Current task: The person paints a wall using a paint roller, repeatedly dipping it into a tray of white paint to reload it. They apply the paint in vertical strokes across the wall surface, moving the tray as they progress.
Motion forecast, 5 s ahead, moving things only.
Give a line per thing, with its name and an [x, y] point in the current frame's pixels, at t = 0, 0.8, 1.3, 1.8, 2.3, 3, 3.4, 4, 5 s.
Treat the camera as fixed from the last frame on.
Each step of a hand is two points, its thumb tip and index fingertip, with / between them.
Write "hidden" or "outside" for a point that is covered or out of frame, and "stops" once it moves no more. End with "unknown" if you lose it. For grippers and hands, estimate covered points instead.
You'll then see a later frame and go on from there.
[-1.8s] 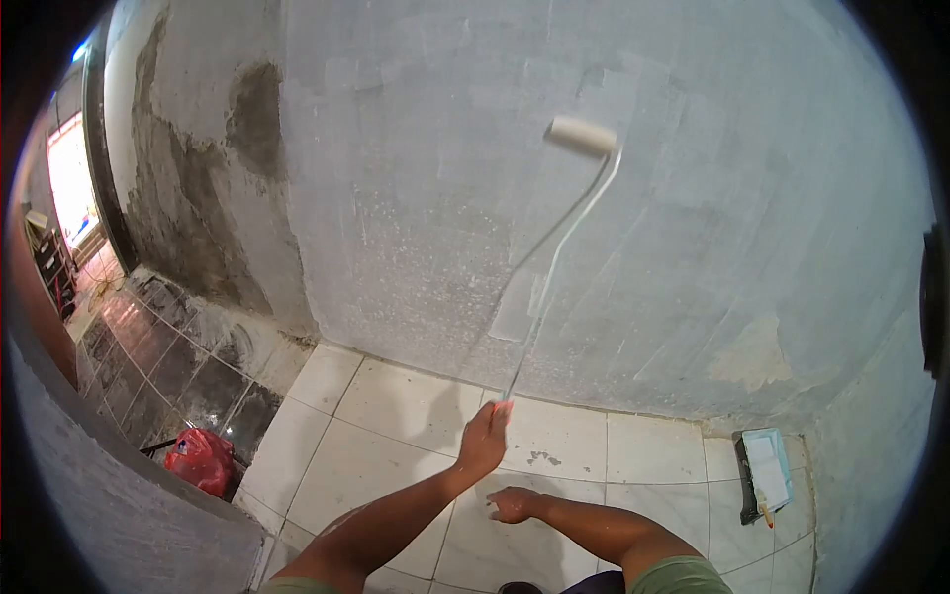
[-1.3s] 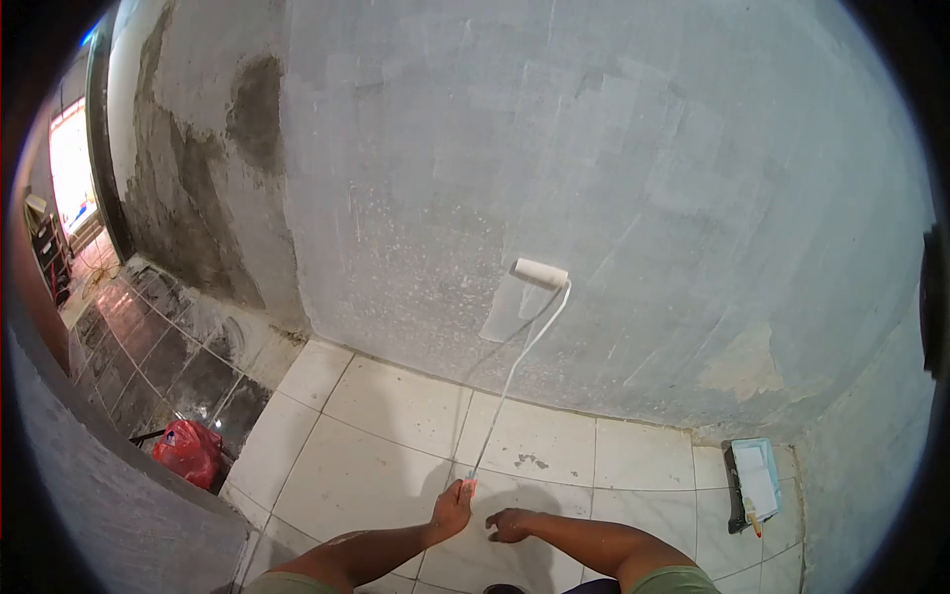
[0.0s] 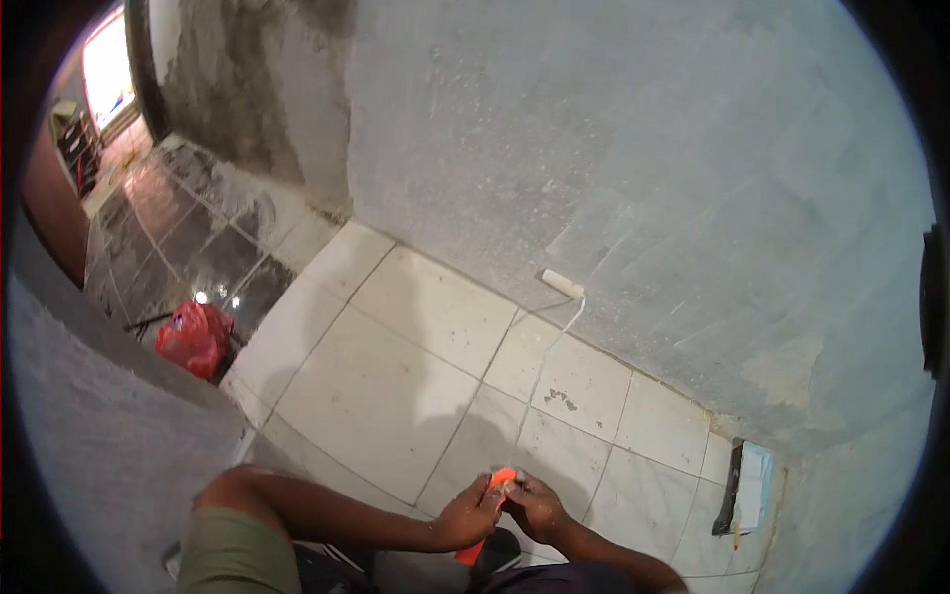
long paint roller with orange handle: [534, 386] [544, 399] [637, 368] [656, 342] [496, 317] [470, 378] [487, 359] [537, 260] [494, 294]
left hand: [495, 484]/[497, 494] [478, 516]/[468, 505] [426, 429]/[420, 424] [381, 414]/[376, 411] [409, 429]/[407, 420] [378, 476]/[384, 475] [412, 468]/[421, 481] [434, 407]/[446, 406] [409, 425]/[418, 433]
right hand: [504, 481]/[488, 476] [519, 493]/[514, 481] [628, 507]/[637, 491] [700, 446]/[708, 449] [571, 436]/[578, 419] [410, 448]/[403, 457] [436, 437]/[430, 444] [455, 363]/[452, 375] [426, 390]/[424, 399]

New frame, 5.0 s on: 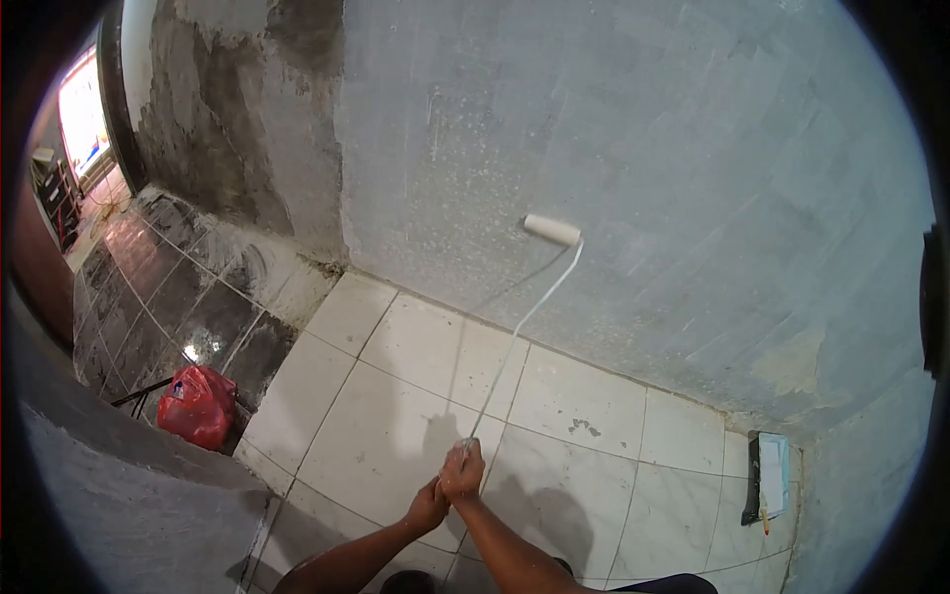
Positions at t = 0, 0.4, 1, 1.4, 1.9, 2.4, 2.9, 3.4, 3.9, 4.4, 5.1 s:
long paint roller with orange handle: [514, 337] [569, 240] [593, 240] [515, 350] [589, 195] [530, 280] [518, 265] [503, 216] [475, 322] [610, 52] [564, 54]
left hand: [446, 478]/[453, 483] [480, 420]/[489, 414] [487, 421]/[497, 416] [447, 488]/[455, 497] [484, 379]/[495, 383] [449, 449]/[456, 452] [446, 436]/[456, 438] [429, 405]/[439, 414] [412, 478]/[418, 475] [487, 266]/[490, 277] [467, 267]/[477, 276]
right hand: [459, 443]/[457, 451] [502, 373]/[497, 386] [516, 368]/[509, 381] [460, 456]/[459, 465] [513, 328]/[504, 342] [468, 407]/[463, 418] [458, 394]/[459, 401] [445, 356]/[441, 370] [421, 438]/[417, 449] [524, 187]/[510, 208] [488, 190]/[490, 205]

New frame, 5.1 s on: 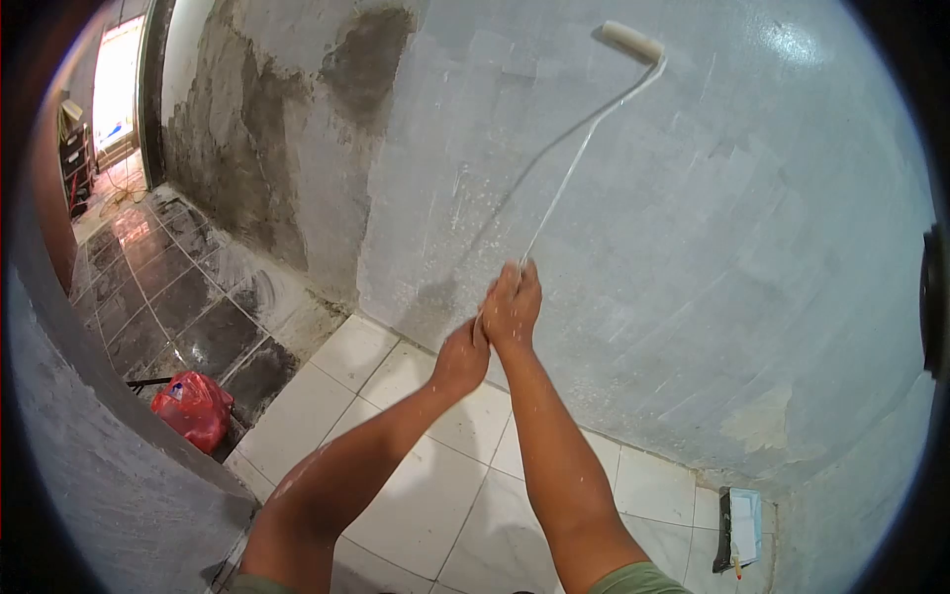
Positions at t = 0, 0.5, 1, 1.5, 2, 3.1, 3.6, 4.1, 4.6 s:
long paint roller with orange handle: [576, 159] [488, 325] [503, 168] [462, 238] [440, 233] [396, 331] [411, 374] [423, 340] [435, 319]
left hand: [480, 323]/[485, 331] [423, 466]/[428, 470] [427, 342]/[431, 341] [381, 395]/[392, 398] [370, 395]/[376, 389] [332, 445]/[337, 449] [351, 484]/[352, 491] [359, 465]/[365, 481] [364, 455]/[369, 466]
right hand: [505, 264]/[504, 276] [433, 427]/[432, 432] [440, 278]/[446, 286] [396, 347]/[401, 359] [371, 341]/[389, 349] [338, 408]/[348, 420] [355, 451]/[364, 464] [363, 429]/[375, 441] [372, 416]/[378, 428]

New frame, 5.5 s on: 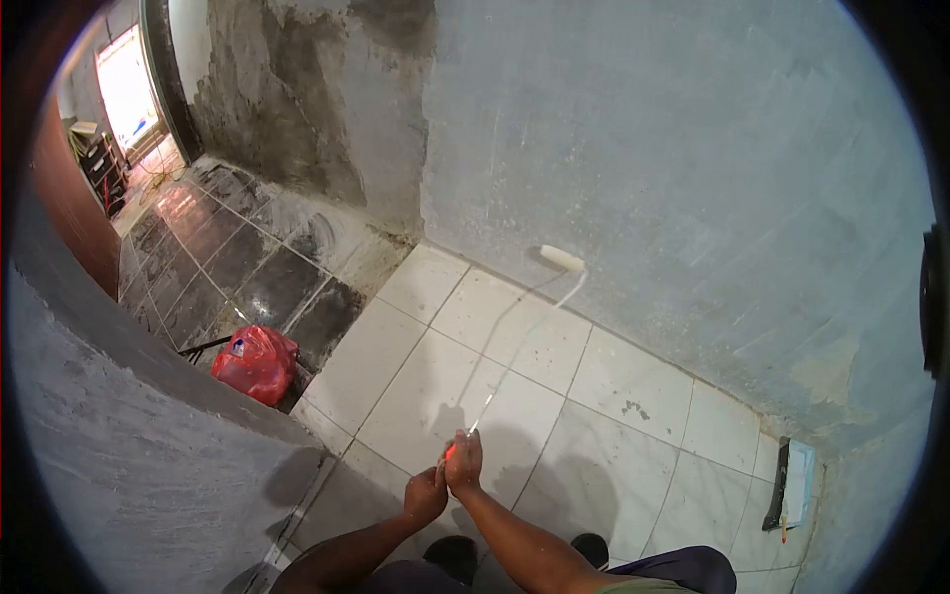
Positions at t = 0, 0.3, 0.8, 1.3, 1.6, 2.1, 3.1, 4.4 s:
long paint roller with orange handle: [512, 358] [529, 363] [546, 304] [555, 317] [554, 369] [553, 372] [531, 368] [457, 258]
left hand: [442, 463]/[442, 477] [468, 471]/[468, 487] [468, 428]/[473, 444] [474, 441]/[473, 459] [479, 466]/[476, 481] [487, 475]/[489, 489] [466, 472]/[468, 489] [473, 454]/[476, 455]
right hand: [459, 428]/[456, 438] [483, 438]/[478, 447] [484, 400]/[481, 407] [493, 412]/[488, 419] [499, 439]/[492, 446] [496, 450]/[496, 456] [483, 441]/[477, 450] [482, 363]/[494, 369]

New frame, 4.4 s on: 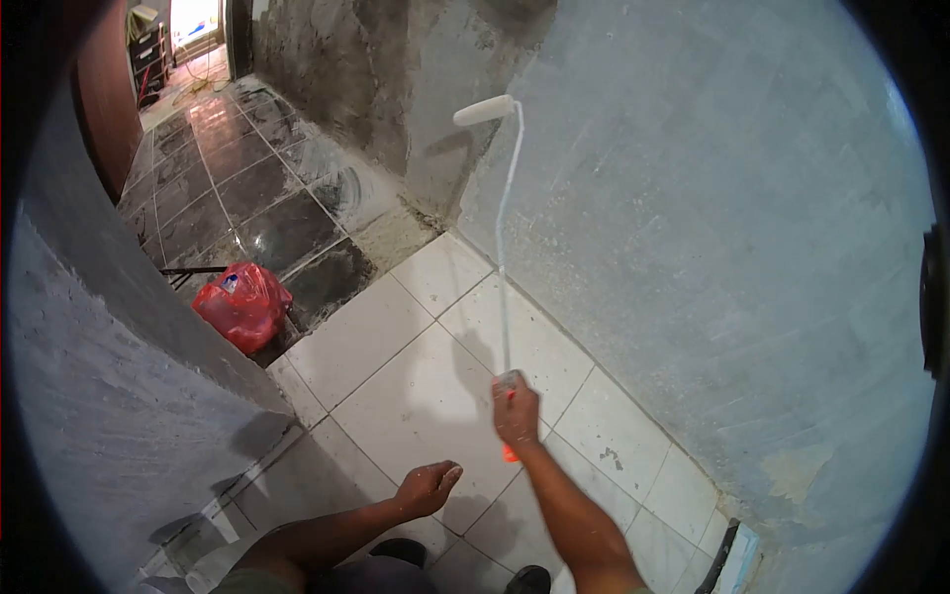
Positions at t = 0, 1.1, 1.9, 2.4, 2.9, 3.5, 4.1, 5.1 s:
long paint roller with orange handle: [500, 264] [466, 325] [460, 288] [482, 256] [485, 274] [486, 318] [500, 337] outside
left hand: [456, 468]/[456, 468] [379, 437]/[378, 451] [355, 387]/[350, 392] [373, 359]/[373, 361] [385, 376]/[383, 380] [392, 405]/[387, 406] [404, 430]/[398, 440] outside
right hand: [494, 380]/[504, 388] [409, 391]/[404, 393] [388, 348]/[383, 356] [412, 315]/[406, 322] [418, 338]/[420, 344] [422, 370]/[417, 376] [432, 394]/[428, 401] outside

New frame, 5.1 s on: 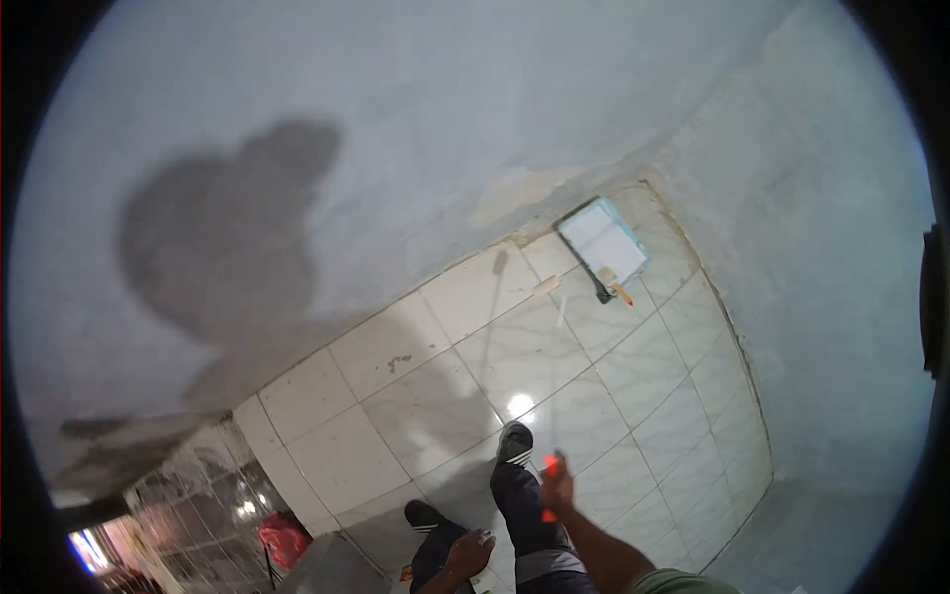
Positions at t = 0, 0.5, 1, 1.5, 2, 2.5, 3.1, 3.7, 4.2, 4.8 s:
long paint roller with orange handle: [558, 386] [668, 303] [666, 313] [611, 380] [519, 433] [455, 467] [374, 510] [329, 528] [295, 537] [314, 520]
light blue paint tray: [603, 245] [603, 245] [611, 248] [603, 290] [558, 342] [518, 386] [448, 448] [390, 486] [334, 507] [340, 498]
left hand: [491, 542]/[488, 533] [412, 563]/[408, 560] [447, 509]/[437, 508] [399, 448]/[391, 448] [243, 470]/[236, 469] [204, 414]/[202, 416] [224, 450]/[224, 441] [211, 455]/[214, 452] [194, 504]/[198, 503] [179, 487]/[184, 488]
right hand: [540, 475]/[549, 458] [682, 348]/[681, 343] [674, 363]/[674, 358] [597, 434]/[600, 429] [493, 482]/[500, 472] [417, 507]/[428, 502] [328, 536]/[339, 534] [290, 549]/[293, 548] [263, 557]/[271, 554] [297, 528]/[299, 523]

